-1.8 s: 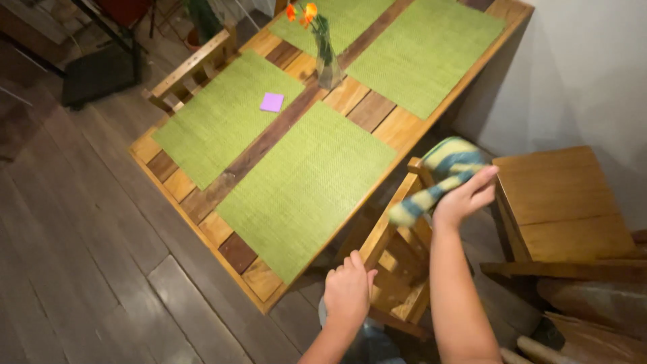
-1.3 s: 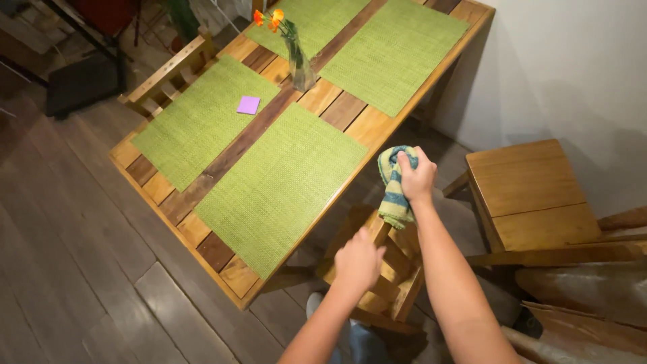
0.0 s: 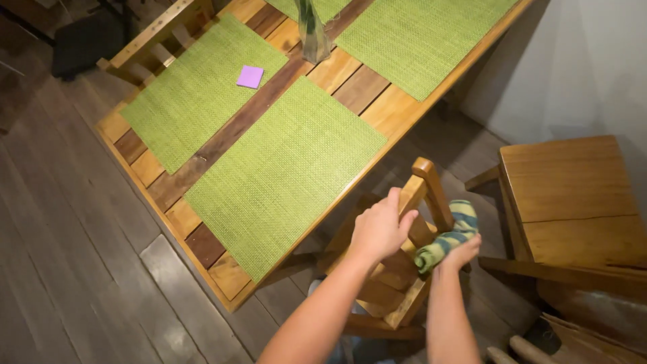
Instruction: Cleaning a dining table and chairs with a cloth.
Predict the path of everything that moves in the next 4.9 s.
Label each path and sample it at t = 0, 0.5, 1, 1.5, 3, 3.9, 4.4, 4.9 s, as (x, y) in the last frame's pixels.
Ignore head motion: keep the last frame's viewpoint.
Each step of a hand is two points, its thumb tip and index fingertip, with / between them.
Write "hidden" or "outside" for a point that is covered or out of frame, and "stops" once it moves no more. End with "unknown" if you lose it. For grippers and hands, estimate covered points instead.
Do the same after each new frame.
green and blue striped cloth: (448, 239) (423, 216) (413, 255) (408, 262) (373, 276) (404, 281) (397, 258) (394, 267)
wooden slat-back chair: (404, 258) (394, 264) (385, 263) (373, 261) (406, 252) (414, 246) (419, 237) (420, 237)
left hand: (416, 213)/(397, 200) (415, 210)/(399, 197) (409, 211)/(393, 197) (407, 209)/(391, 196) (398, 194)/(380, 184) (405, 210)/(394, 180) (387, 249)/(384, 209) (389, 243)/(386, 205)
right hand: (479, 236)/(467, 226) (420, 213)/(427, 205) (430, 227)/(426, 223) (424, 240)/(429, 234) (388, 233)/(392, 226) (425, 252)/(428, 251) (414, 260)/(401, 253) (404, 266)/(403, 269)

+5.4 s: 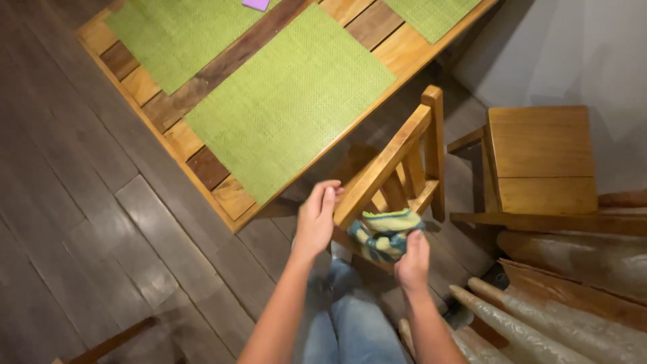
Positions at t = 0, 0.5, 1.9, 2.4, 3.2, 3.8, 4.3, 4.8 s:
green and blue striped cloth: (385, 234) (369, 241) (353, 232) (388, 272) (339, 230) (364, 203) (380, 183) (380, 181)
wooden slat-back chair: (396, 182) (382, 178) (387, 203) (371, 194) (380, 186) (389, 199) (389, 199) (385, 218)
left hand: (331, 189)/(338, 184) (304, 246)/(334, 209) (354, 236)/(329, 222) (388, 276)/(364, 257) (341, 228)/(308, 208) (396, 194)/(385, 151) (358, 156)/(366, 141) (362, 221)/(337, 194)
right hand: (419, 228)/(401, 215) (427, 220)/(399, 189) (369, 208)/(353, 200) (370, 203)/(355, 203) (376, 202)/(352, 186) (415, 219)/(414, 198) (361, 213)/(366, 182) (378, 178)/(377, 168)

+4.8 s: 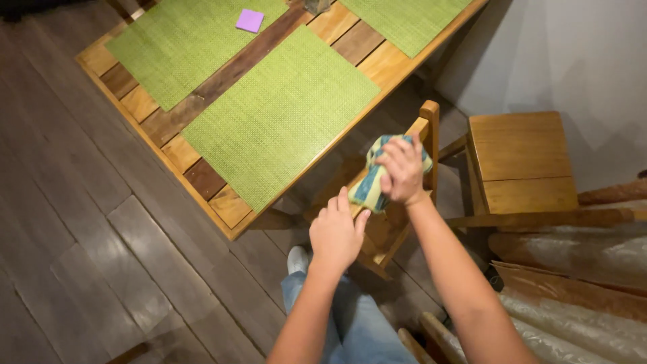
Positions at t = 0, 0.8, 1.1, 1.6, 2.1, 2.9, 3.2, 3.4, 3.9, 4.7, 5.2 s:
green and blue striped cloth: (382, 173) (401, 159) (389, 171) (457, 216) (395, 233) (399, 220) (391, 219) (390, 218) (387, 218) (389, 208) (300, 192)
wooden slat-back chair: (389, 207) (379, 191) (382, 184) (383, 196) (380, 191) (369, 197) (361, 197) (359, 198) (356, 194) (351, 202) (344, 227)
left hand: (368, 211)/(342, 186) (356, 206)/(337, 202) (344, 201)/(325, 197) (343, 207)/(323, 203) (346, 206)/(329, 198) (328, 204)/(306, 197) (309, 196)/(290, 182) (307, 192)/(290, 179) (309, 186)/(286, 187) (305, 199)/(282, 196) (281, 207)/(263, 194)
right hand: (381, 169)/(379, 161) (419, 174)/(403, 180) (377, 185)/(368, 180) (450, 219)/(452, 214) (382, 241)/(388, 237) (390, 214)/(398, 215) (377, 219)/(388, 217) (376, 219)/(392, 216) (375, 218)/(386, 215) (386, 213)/(392, 210) (308, 215)/(284, 185)

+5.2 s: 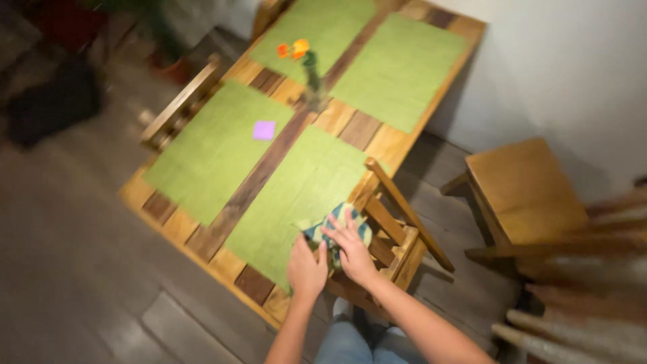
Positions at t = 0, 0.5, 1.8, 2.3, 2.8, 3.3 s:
green and blue striped cloth: (338, 229) (367, 248) (497, 267) (537, 225) (507, 229) (538, 224)
wooden slat-back chair: (528, 207) (528, 207) (526, 212) (525, 212) (506, 198) (510, 198)
left hand: (323, 243)/(305, 236) (352, 259)/(329, 232) (498, 262)/(492, 251) (538, 220)/(535, 214) (507, 221)/(505, 218) (539, 215)/(537, 213)
right hand: (347, 246)/(325, 226) (390, 277)/(384, 250) (570, 230)/(580, 230) (566, 241)/(574, 238) (558, 209)/(590, 203) (562, 212)/(592, 206)

